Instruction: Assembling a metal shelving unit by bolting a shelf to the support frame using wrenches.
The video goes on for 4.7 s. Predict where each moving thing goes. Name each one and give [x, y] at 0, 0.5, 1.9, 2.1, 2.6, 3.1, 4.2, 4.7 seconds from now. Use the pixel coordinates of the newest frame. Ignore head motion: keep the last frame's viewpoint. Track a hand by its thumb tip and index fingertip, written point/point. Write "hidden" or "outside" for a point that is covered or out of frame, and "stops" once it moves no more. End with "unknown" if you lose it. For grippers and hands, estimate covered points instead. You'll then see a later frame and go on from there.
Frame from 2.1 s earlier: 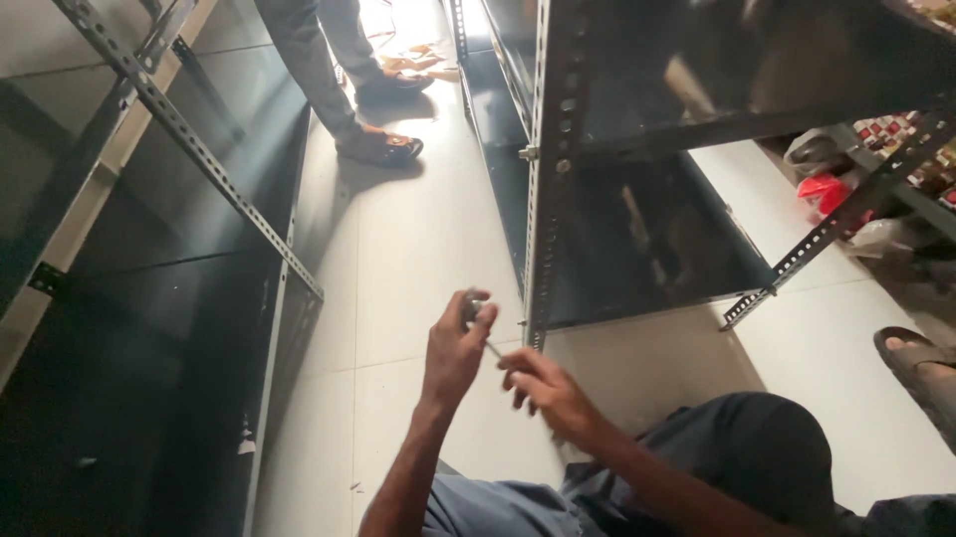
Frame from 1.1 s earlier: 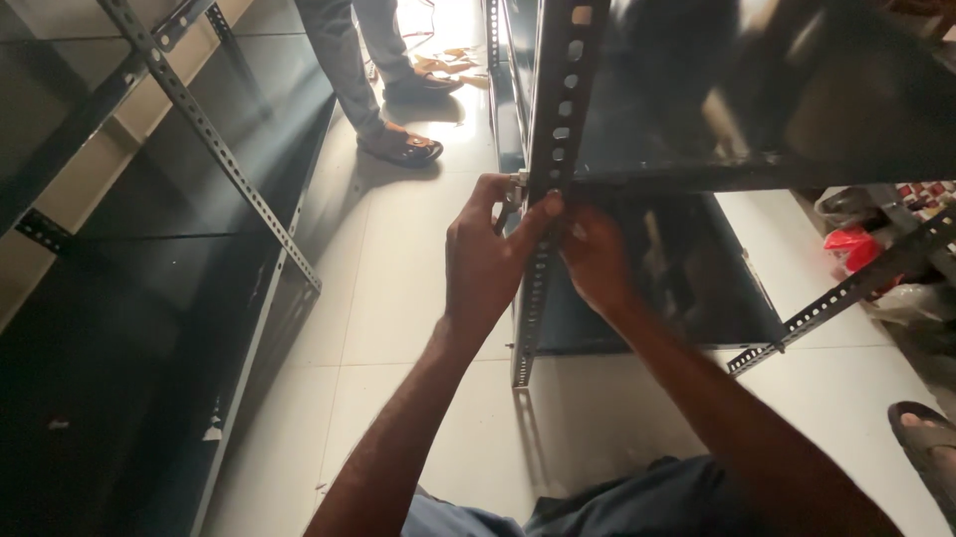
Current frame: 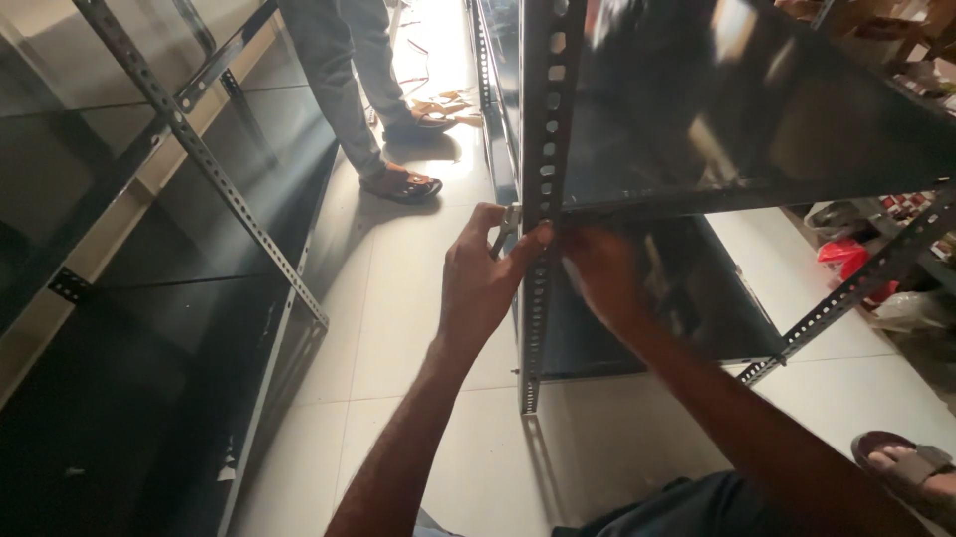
right hand: [564, 238]/[558, 256] [557, 245]/[551, 238] [570, 233]/[558, 235] [578, 236]/[574, 249] [550, 244]/[545, 243] [576, 237]/[562, 244] [554, 246]/[545, 243] [575, 234]/[567, 237]

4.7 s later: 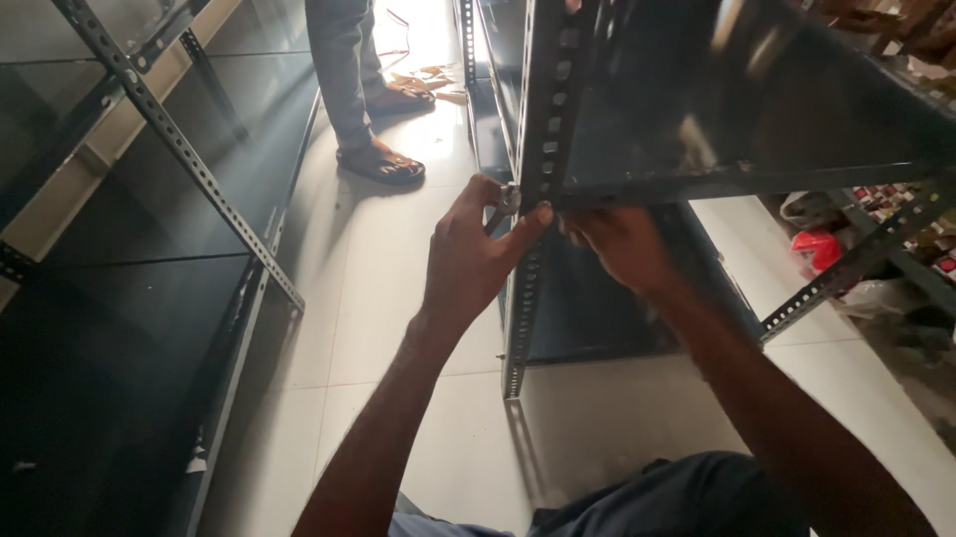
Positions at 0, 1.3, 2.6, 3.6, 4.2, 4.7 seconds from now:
left hand: [549, 213]/[508, 208] [549, 212]/[507, 207] [545, 219]/[503, 213] [512, 206]/[514, 191] [560, 218]/[512, 202] [554, 215]/[512, 210]
right hand: [568, 212]/[559, 215] [550, 223]/[544, 227] [564, 213]/[553, 227] [573, 209]/[561, 226] [582, 214]/[570, 220] [554, 227]/[544, 227]

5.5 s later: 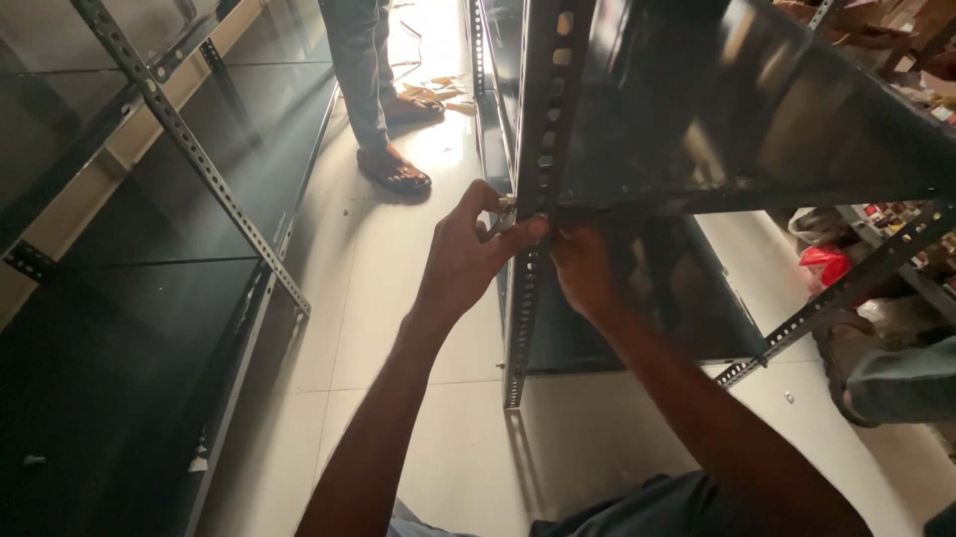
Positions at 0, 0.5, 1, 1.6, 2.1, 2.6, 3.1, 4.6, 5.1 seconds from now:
silver open-ended wrench: [496, 228] [490, 227] [464, 216] [472, 227] [477, 252] [487, 249] [575, 288] [559, 260] [600, 228]
left hand: [542, 225]/[503, 220] [537, 223]/[502, 215] [489, 195]/[511, 204] [494, 203]/[520, 198] [493, 197]/[524, 211] [500, 192]/[534, 201] [505, 198]/[536, 209] [506, 195]/[540, 208] [503, 195]/[533, 198]
right hand: [546, 233]/[537, 245] [561, 229]/[558, 247] [540, 234]/[523, 234] [552, 238]/[543, 240] [544, 231]/[535, 239] [494, 306]/[515, 268] [607, 322]/[594, 312] [562, 261]/[551, 268] [601, 234]/[623, 241]

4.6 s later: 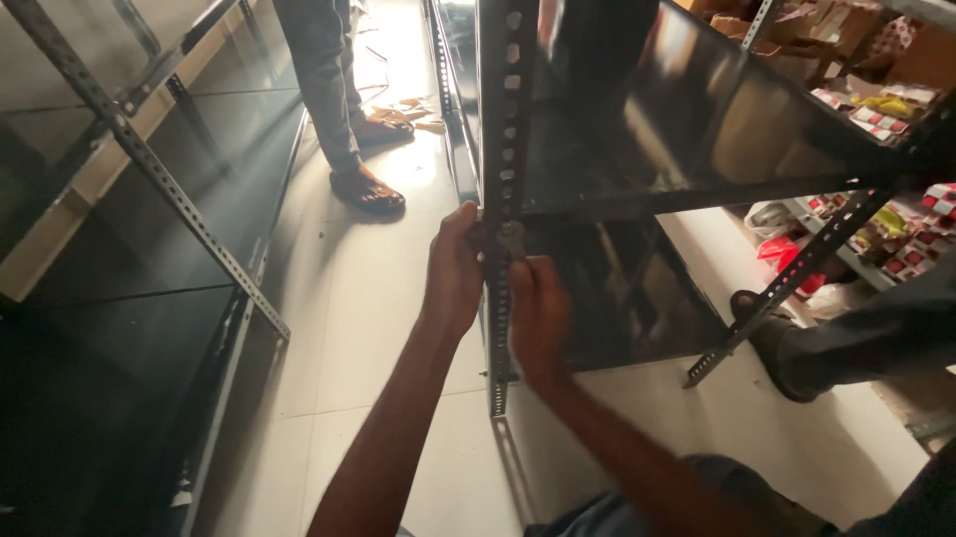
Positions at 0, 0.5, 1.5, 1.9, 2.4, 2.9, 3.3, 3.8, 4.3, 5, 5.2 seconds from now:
silver open-ended wrench: [518, 265] [550, 232] [548, 246] [540, 241] [509, 264] [539, 230] [532, 215] [532, 239] [529, 282] [533, 213] [528, 211]
right hand: [521, 266]/[512, 274] [550, 237]/[572, 242] [552, 254]/[560, 257] [541, 246]/[563, 259] [512, 275]/[498, 294] [546, 243]/[580, 245] [538, 221]/[581, 212] [526, 256]/[565, 255] [538, 292]/[534, 301] [549, 215]/[591, 201] [542, 217]/[583, 200]

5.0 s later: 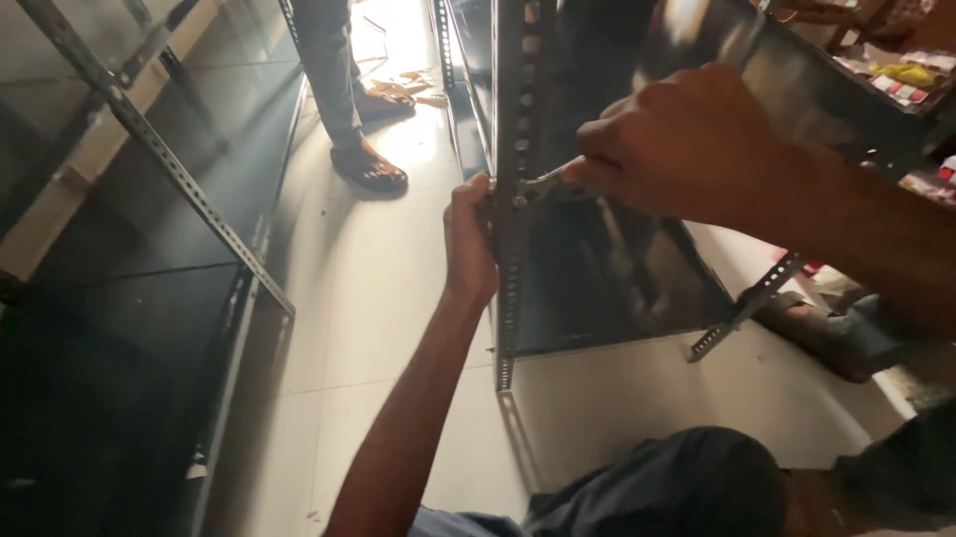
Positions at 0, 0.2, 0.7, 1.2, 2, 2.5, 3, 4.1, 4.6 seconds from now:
silver open-ended wrench: [559, 178] [553, 175] [557, 182] [530, 233] [550, 187] [558, 196] [555, 235] [550, 231] [556, 194]
right hand: [577, 179]/[621, 164] [568, 181]/[614, 162] [561, 192]/[602, 178] [526, 251]/[513, 267] [556, 188]/[601, 176] [566, 196]/[604, 201] [563, 248]/[556, 257] [560, 241]/[552, 258] [563, 198]/[602, 205]

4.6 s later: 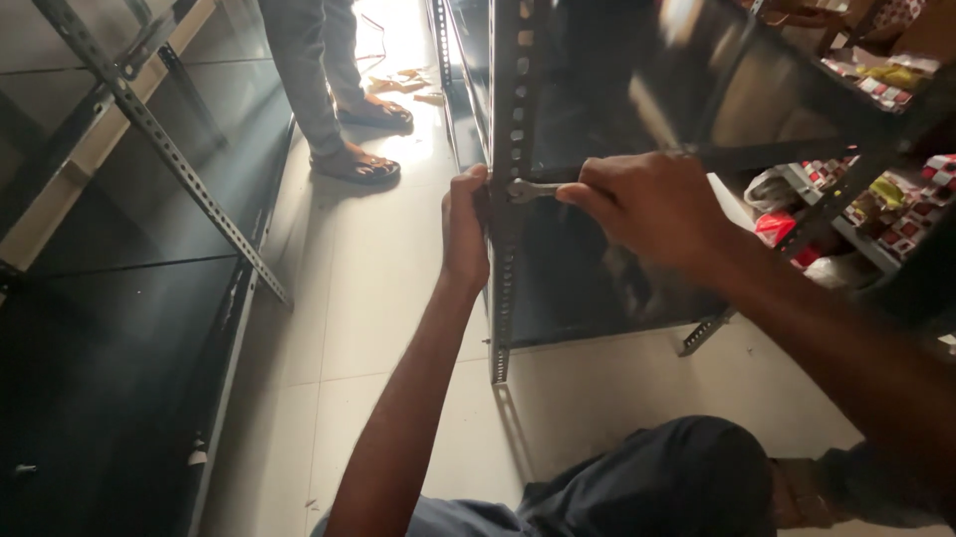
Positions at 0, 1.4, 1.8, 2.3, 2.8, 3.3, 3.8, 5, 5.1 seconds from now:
silver open-ended wrench: [556, 189] [561, 215] [556, 184] [552, 180] [555, 188] [567, 189] [592, 292] [503, 263] [502, 257]
left hand: [472, 170]/[504, 179] [465, 169]/[496, 171] [464, 176]/[495, 175] [466, 174]/[494, 179] [471, 169]/[494, 184] [455, 179]/[481, 167] [480, 240]/[488, 229] [483, 227]/[486, 236] [477, 224]/[487, 237]
right hand: [563, 194]/[601, 201] [567, 219]/[573, 239] [563, 184]/[602, 186] [550, 193]/[598, 180] [546, 200]/[591, 197] [568, 196]/[602, 198] [599, 308]/[613, 309] [539, 303]/[536, 277] [533, 306]/[536, 284]

